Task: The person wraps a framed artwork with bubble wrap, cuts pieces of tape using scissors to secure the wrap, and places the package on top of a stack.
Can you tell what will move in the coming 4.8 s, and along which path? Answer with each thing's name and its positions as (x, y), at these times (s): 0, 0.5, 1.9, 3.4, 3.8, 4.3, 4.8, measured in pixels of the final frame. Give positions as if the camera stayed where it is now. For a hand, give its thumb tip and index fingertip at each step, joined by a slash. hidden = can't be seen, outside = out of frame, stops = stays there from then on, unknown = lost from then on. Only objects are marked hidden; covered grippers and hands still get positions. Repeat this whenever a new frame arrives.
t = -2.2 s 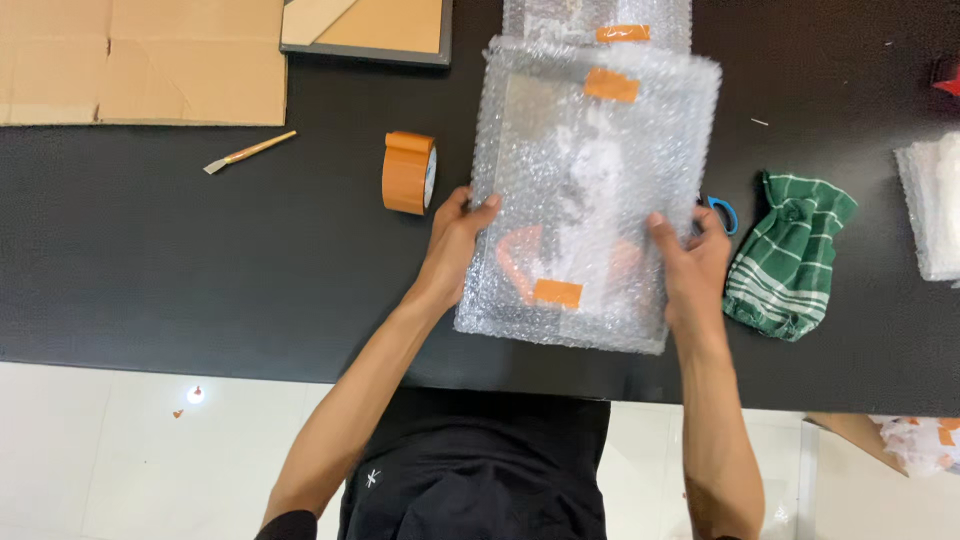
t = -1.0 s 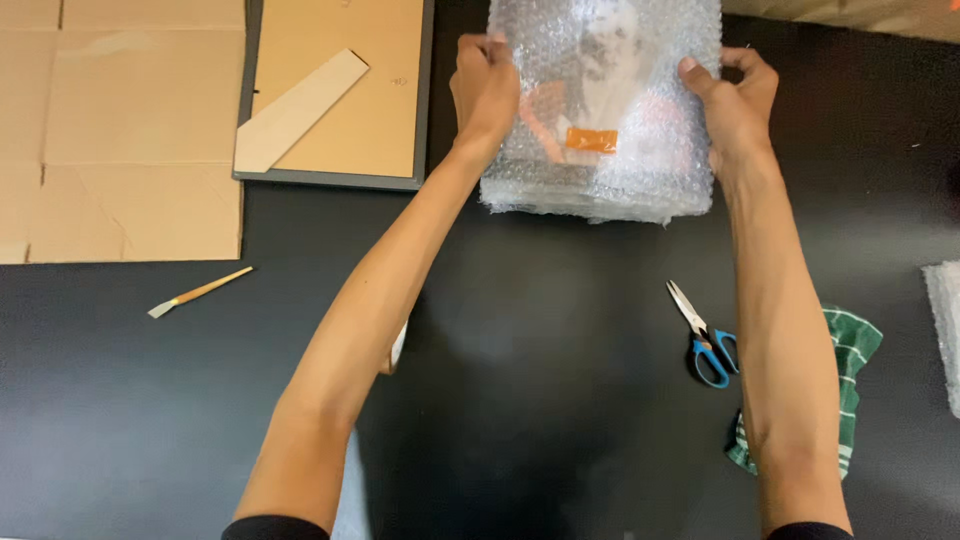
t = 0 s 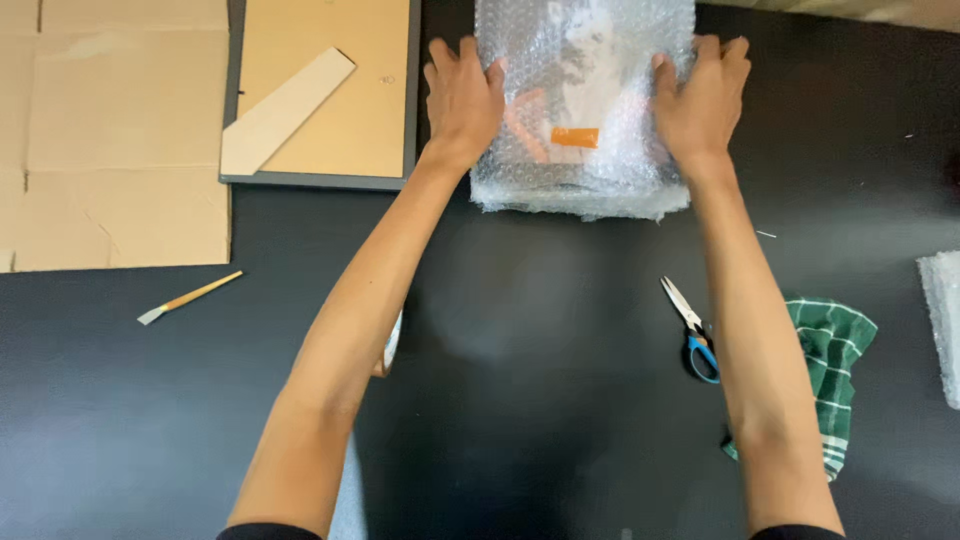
long bubble wrap sheet: (943, 322) (943, 322) (943, 322) outside (528, 384) (484, 400) (474, 390)
left hand: (494, 61)/(471, 45) (404, 304)/(361, 262) (530, 473)/(537, 458) outside/(794, 463) (430, 477)/(365, 427) (428, 536)/(384, 499) (478, 473)/(473, 427)
right hand: (663, 56)/(694, 47) (465, 310)/(462, 280) (855, 379)/(856, 373) outside (433, 501)/(407, 504) (470, 412)/(504, 380) (631, 410)/(671, 395)

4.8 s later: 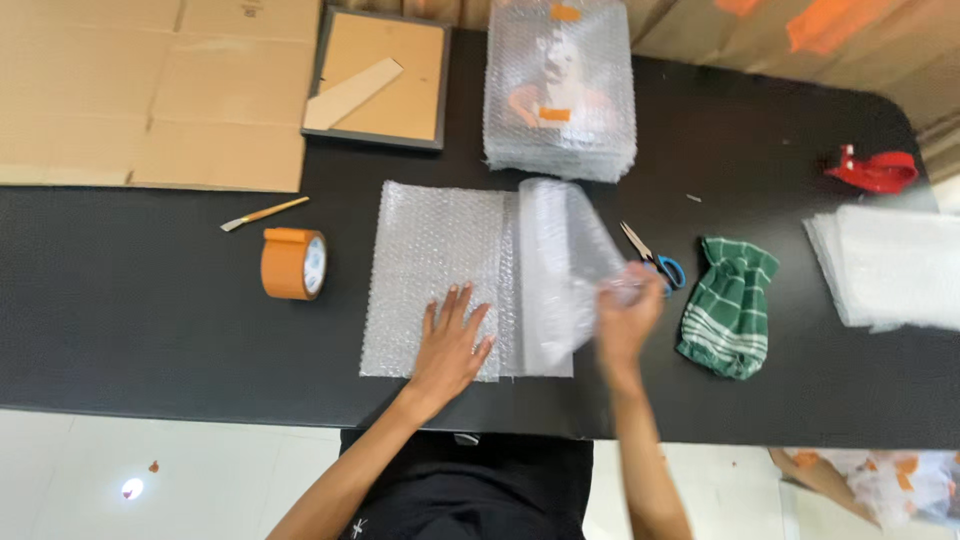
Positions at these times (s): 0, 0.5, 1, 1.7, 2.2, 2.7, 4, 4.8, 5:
long bubble wrap sheet: (487, 282) (562, 288) (572, 310) (553, 307) (550, 307) (552, 315) stops
dark-framed colorful artwork with brown backing: (381, 77) (381, 77) (381, 77) (381, 77) (381, 77) (381, 77) (385, 82) (467, 151) (508, 250)
left hand: (490, 341)/(486, 308) (504, 338)/(490, 312) (369, 298)/(369, 297) (306, 320)/(308, 323) (295, 346)/(281, 318) (236, 130)/(240, 130) (320, 84)/(320, 101) (367, 185)/(373, 187) (419, 280)/(420, 279)
right hand: (604, 288)/(631, 270) (747, 323)/(750, 318) (800, 337)/(789, 326) (788, 334)/(803, 321) (547, 324)/(549, 292) (507, 229)/(504, 222) (448, 102)/(450, 109) (554, 189)/(551, 183) (586, 278)/(587, 276)

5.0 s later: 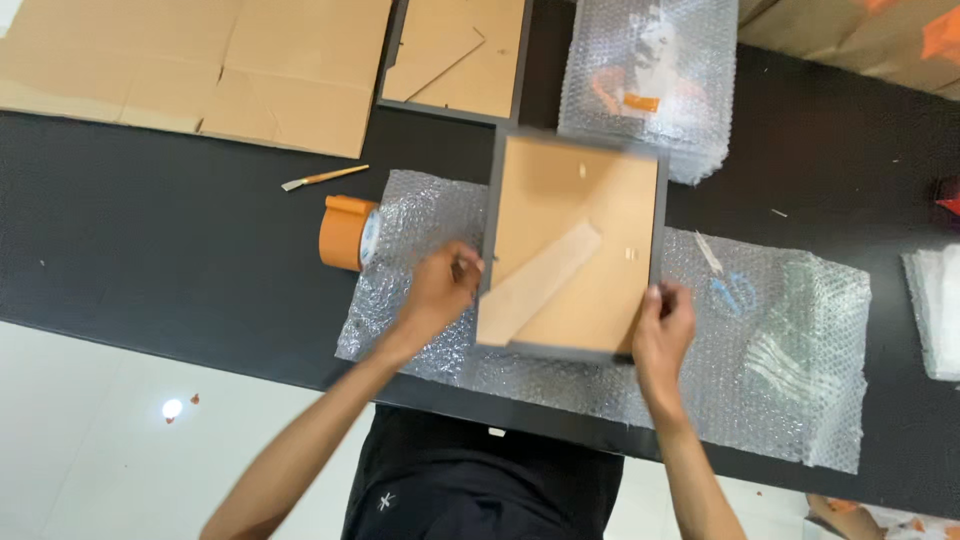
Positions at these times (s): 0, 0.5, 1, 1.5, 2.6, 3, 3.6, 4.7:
long bubble wrap sheet: (603, 322) (603, 322) (603, 322) (603, 322) (615, 319) (631, 319) (669, 324) (676, 329)
dark-framed colorful artwork with brown backing: (573, 246) (579, 296) (572, 296) (568, 295) (566, 302) stops
left hand: (476, 267)/(477, 266) (506, 308)/(502, 307) (502, 307)/(498, 311) (498, 306)/(495, 318) (362, 314)/(352, 317) (437, 326)/(435, 326) (617, 370)/(617, 364) (511, 293)/(496, 267)
right hand: (655, 288)/(655, 286) (654, 339)/(658, 333) (648, 338)/(651, 331) (638, 338)/(645, 330) (410, 290)/(423, 294) (410, 257)/(428, 242) (607, 274)/(607, 276) (635, 309)/(647, 298)

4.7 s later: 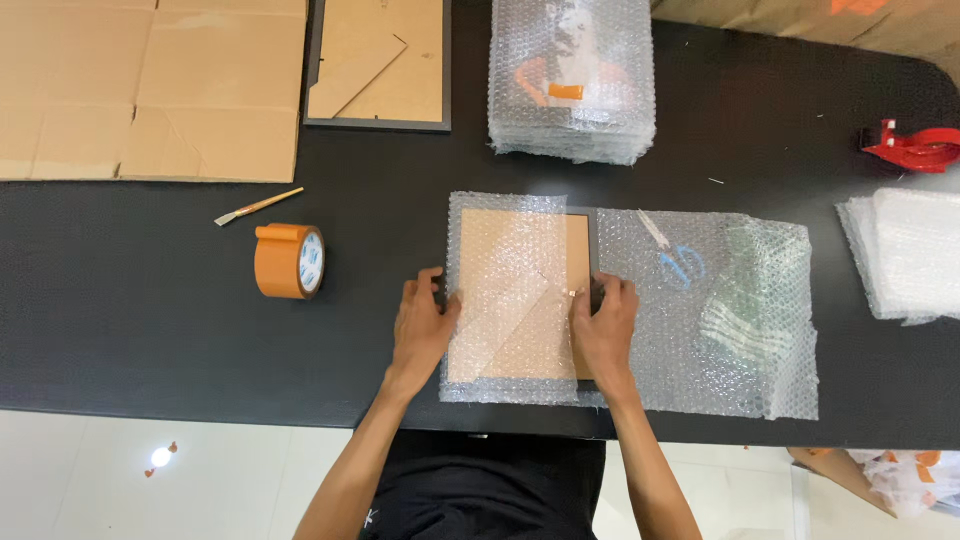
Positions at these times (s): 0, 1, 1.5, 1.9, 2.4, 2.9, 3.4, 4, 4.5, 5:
long bubble wrap sheet: (630, 307) (597, 308) (543, 321) (580, 328) (575, 316) (546, 316) (530, 294) (531, 294) (529, 293) (521, 294)
dark-framed colorful artwork with brown backing: (523, 297) (474, 285) (431, 277) (512, 292) (533, 301) (509, 306) (487, 285) stops
left hand: (457, 298)/(441, 274) (428, 251)/(413, 258) (437, 237)/(415, 217) (564, 265)/(554, 196) (625, 277)/(616, 256) (453, 275)/(445, 250) (431, 272)/(421, 245) (427, 267)/(422, 247) (639, 434)/(642, 403) (617, 400)/(615, 397)
right hand: (585, 295)/(594, 283) (536, 300)/(536, 295) (505, 279)/(492, 278) (573, 312)/(553, 281) (589, 347)/(603, 314) (564, 346)/(591, 323) (537, 321)/(573, 297) (557, 313)/(563, 292) (632, 292)/(651, 291) (617, 276)/(631, 292)

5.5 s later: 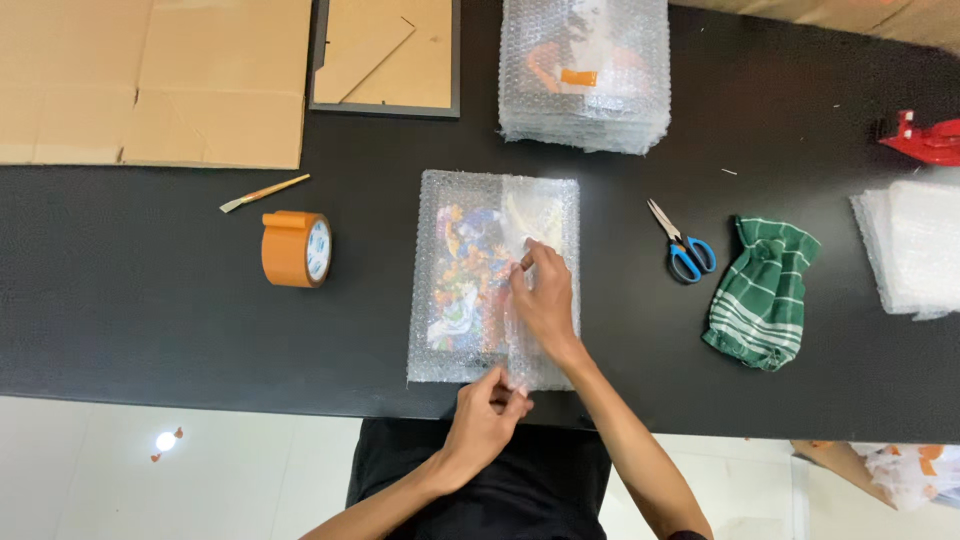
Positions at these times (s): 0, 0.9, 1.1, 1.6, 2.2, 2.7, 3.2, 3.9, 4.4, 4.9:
orange packing tape roll: (295, 249) (295, 249) (295, 249) (295, 249) (290, 265) (293, 271) (294, 274) (308, 271) (326, 257) (327, 273)
left hand: (525, 389)/(511, 399) (505, 395)/(521, 365) (481, 376)/(490, 363) (235, 275)/(231, 263) (254, 245)/(249, 198) (268, 259)/(268, 212) (267, 272)/(272, 240) (281, 259)/(280, 264) (290, 244)/(296, 245) (282, 223)/(286, 223)
right hand: (517, 265)/(519, 261) (495, 248)/(502, 212) (476, 251)/(477, 226) (301, 214)/(299, 197) (289, 242)/(287, 235) (281, 245)/(275, 238) (288, 262)/(291, 219) (306, 292)/(305, 290) (315, 272)/(339, 277) (314, 290)/(328, 292)

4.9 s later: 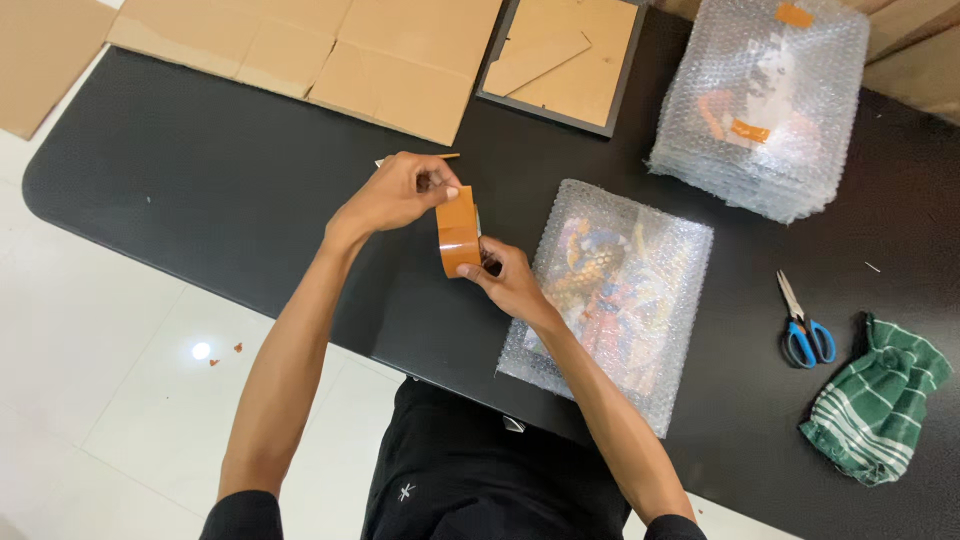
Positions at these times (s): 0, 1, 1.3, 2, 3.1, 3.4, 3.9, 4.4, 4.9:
blue-handled scissors: (801, 324) (801, 324) (797, 316) (694, 285) (511, 221) stops
left hand: (452, 192)/(454, 193) (476, 178)/(483, 176) (477, 164)/(478, 171) (473, 165)/(472, 173) (467, 177)/(472, 176) stops
right hand: (455, 261)/(464, 266) (622, 283)/(633, 254) (800, 346)/(823, 336) (683, 317)/(711, 291) (522, 254)/(527, 220) (521, 252)/(524, 216) (524, 246)/(527, 224) (524, 246)/(528, 227) (521, 259)/(528, 231)

